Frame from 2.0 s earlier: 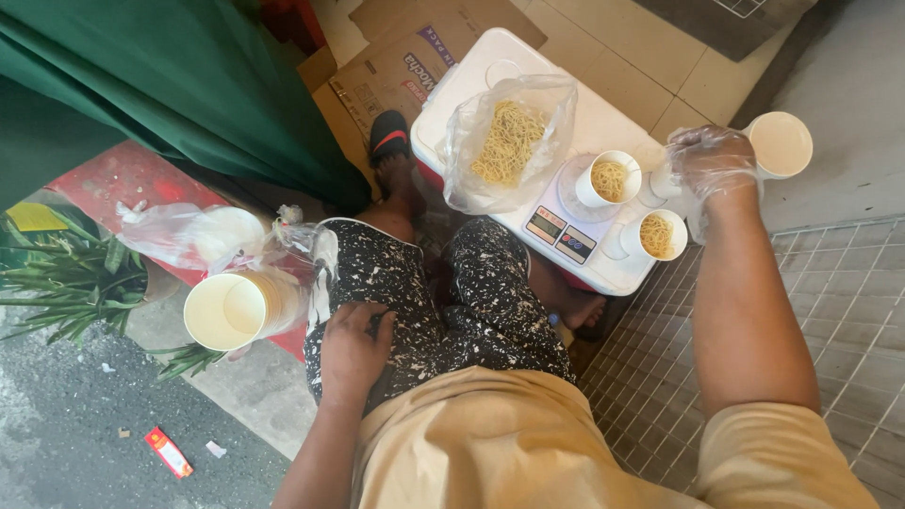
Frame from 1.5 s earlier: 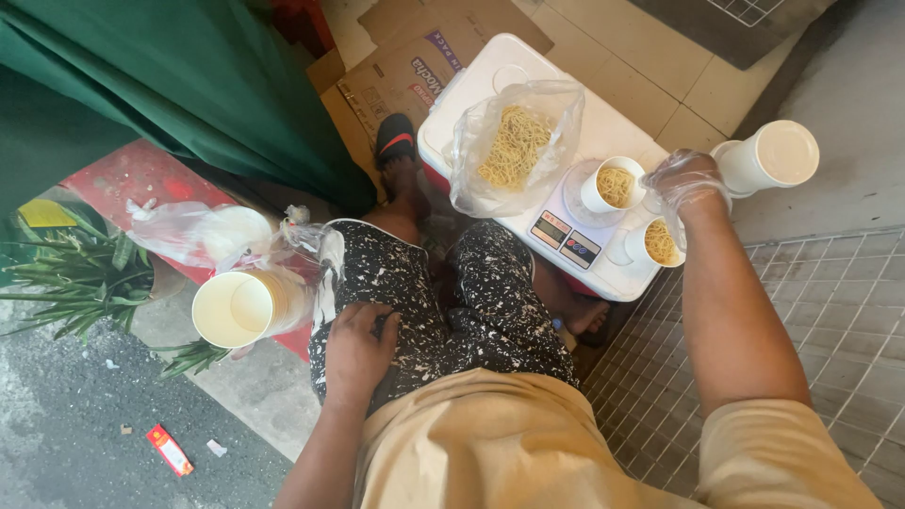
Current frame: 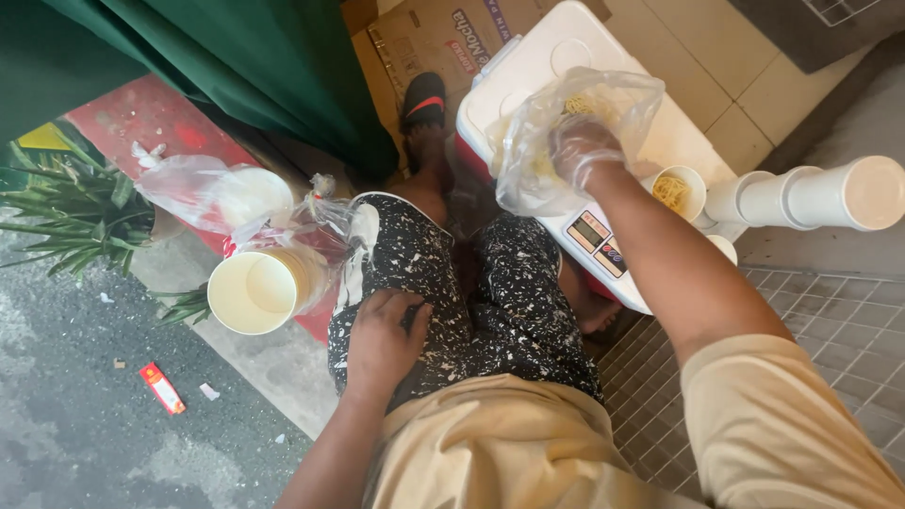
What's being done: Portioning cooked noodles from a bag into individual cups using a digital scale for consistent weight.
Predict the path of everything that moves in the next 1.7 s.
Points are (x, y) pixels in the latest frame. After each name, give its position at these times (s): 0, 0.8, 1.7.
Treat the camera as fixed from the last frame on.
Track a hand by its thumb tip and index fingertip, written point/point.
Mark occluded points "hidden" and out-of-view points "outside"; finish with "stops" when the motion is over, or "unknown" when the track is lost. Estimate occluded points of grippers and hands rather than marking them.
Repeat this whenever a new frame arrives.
right hand: (559, 143)/(564, 145) (767, 85)/(769, 81) (707, 167)/(705, 161)

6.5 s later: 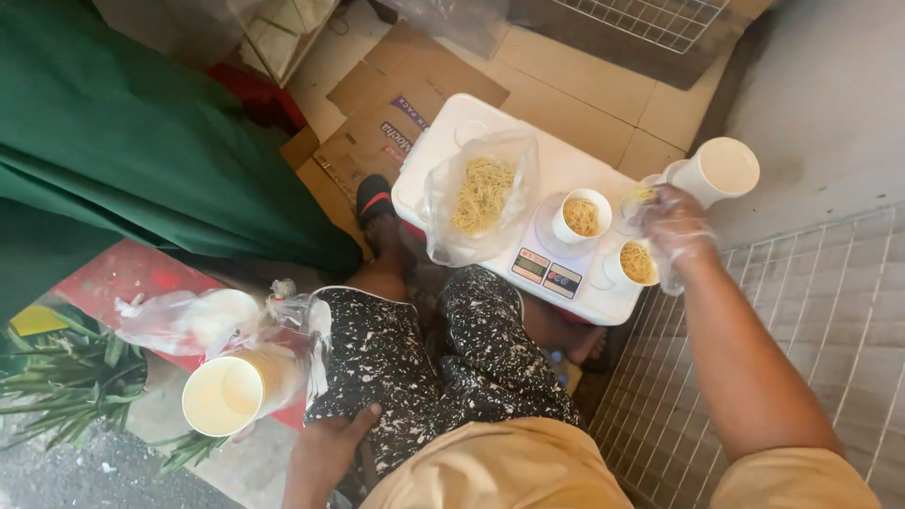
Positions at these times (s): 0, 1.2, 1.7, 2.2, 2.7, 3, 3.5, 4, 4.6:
small pinch of yellow noodles: hidden hidden hidden (532, 204) (602, 141) (709, 141) (699, 184) hidden hidden
left hand: (376, 414)/(349, 448) (386, 389)/(360, 439) (383, 388)/(360, 433) (382, 387)/(362, 435) (382, 391)/(363, 438) stops
right hand: (644, 206)/(635, 194) (573, 209)/(567, 197) (494, 245)/(502, 226) (543, 204)/(531, 206) (633, 126)/(619, 132) (739, 123)/(741, 122) (729, 178)/(724, 171) (635, 240)/(625, 238) (646, 240)/(640, 225)

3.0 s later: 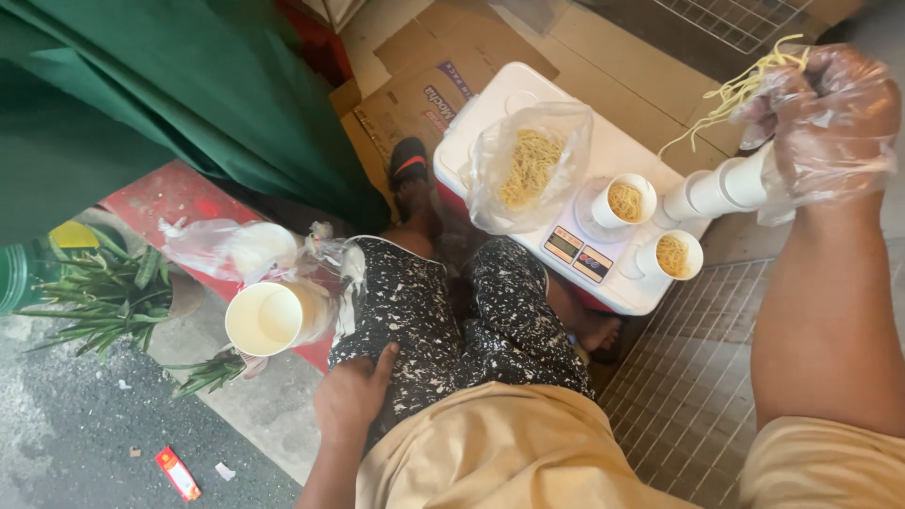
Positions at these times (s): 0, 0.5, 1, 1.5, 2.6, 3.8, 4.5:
small pinch of yellow noodles: (747, 88) (728, 137) hidden hidden hidden hidden hidden
right hand: (783, 67)/(785, 65) (762, 131)/(757, 123) (652, 198)/(641, 197) (662, 199)/(657, 183) (662, 229)/(640, 202) (869, 102)/(866, 90) (583, 130)/(579, 120)

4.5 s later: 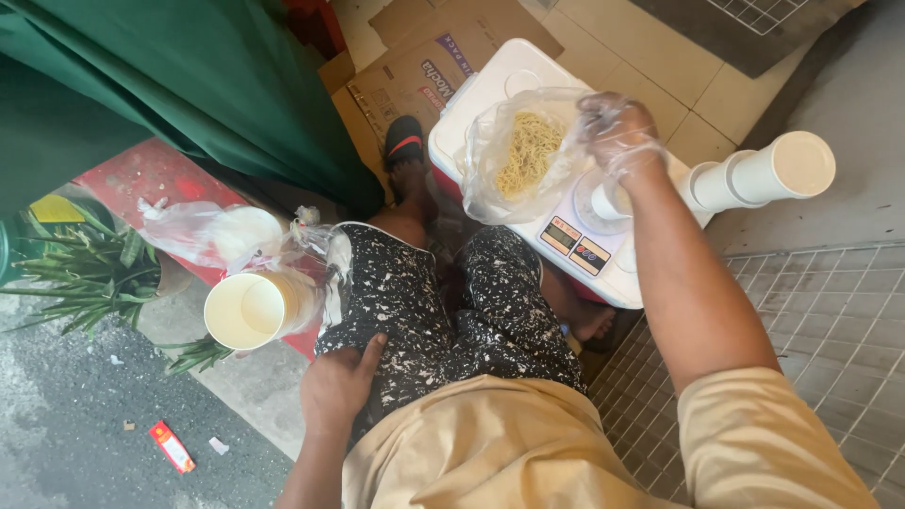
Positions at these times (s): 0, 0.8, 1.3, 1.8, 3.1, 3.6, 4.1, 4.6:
white paper cup: (609, 201) (608, 145) (608, 117) stops
white paper cup: (245, 311) (245, 311) (245, 311) (245, 311) (551, 262) (619, 188) stops
left hand: (381, 338)/(356, 383) (381, 339)/(353, 382) (387, 325)/(369, 370) (292, 334)/(200, 294) (528, 353)/(512, 245) (427, 307)/(402, 271) (425, 310)/(403, 270) (418, 302)/(400, 269)
right hand: (586, 114)/(582, 103) (592, 163)/(624, 111) (592, 124)/(628, 85) (619, 234)/(651, 209) (585, 257)/(572, 245) (645, 205)/(665, 217) (512, 144)/(531, 144) (534, 144)/(533, 142)

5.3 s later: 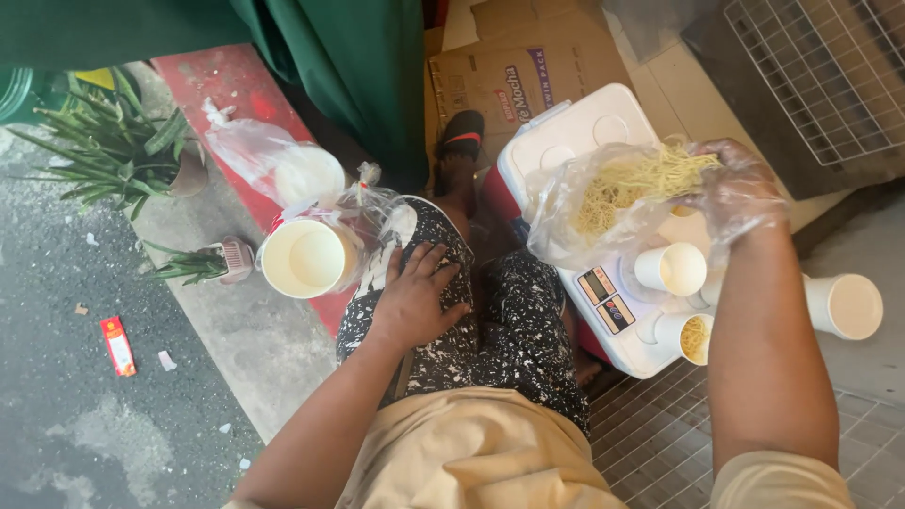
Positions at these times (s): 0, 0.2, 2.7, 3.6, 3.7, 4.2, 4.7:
clear plastic bag of noodles: (600, 204) (600, 204) (621, 194) (626, 215) stops
handful of yellow noodles: (665, 173) (683, 166) (888, 98) (713, 185) (708, 185) (630, 214) (606, 211)
left hand: (467, 308)/(456, 267) (466, 307)/(456, 265) (566, 159)/(566, 180) (591, 218)/(589, 207) stops
right hand: (696, 174)/(698, 155) (711, 178)/(717, 146) outside (759, 203)/(735, 188) (758, 204)/(729, 191) (695, 202)/(652, 197) (589, 241)/(590, 212)

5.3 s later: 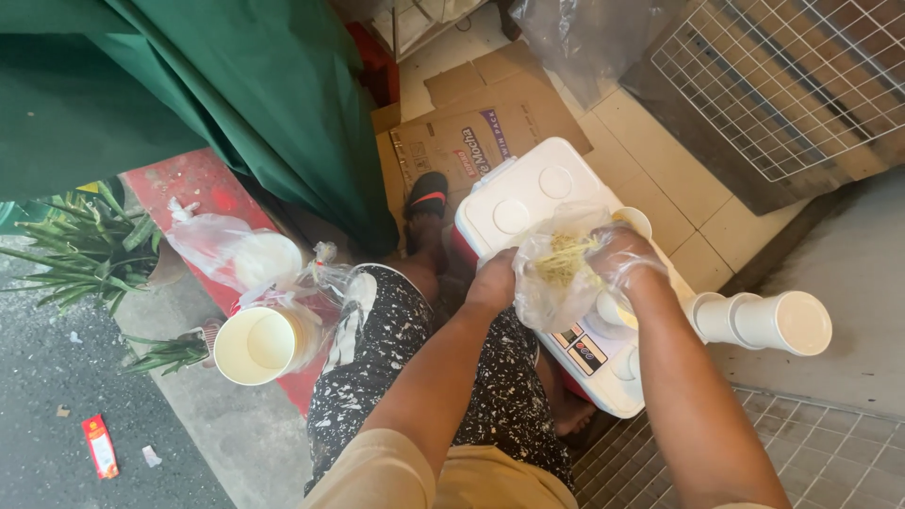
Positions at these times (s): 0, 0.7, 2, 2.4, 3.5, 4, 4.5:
clear plastic bag of noodles: (560, 267) (556, 267) (541, 271) stops
handful of yellow noodles: (568, 254) (740, 220) (635, 300) (635, 300) (627, 295) (652, 298) (655, 296)
left hand: (526, 276)/(526, 262) (519, 274)/(520, 271) (433, 348)/(431, 327) stops
right hand: (588, 248)/(591, 240) (801, 239)/(828, 198) (659, 296)/(651, 282) (676, 287)/(667, 278) (630, 300)/(626, 292) (683, 309)/(681, 291) (691, 295)/(696, 285)

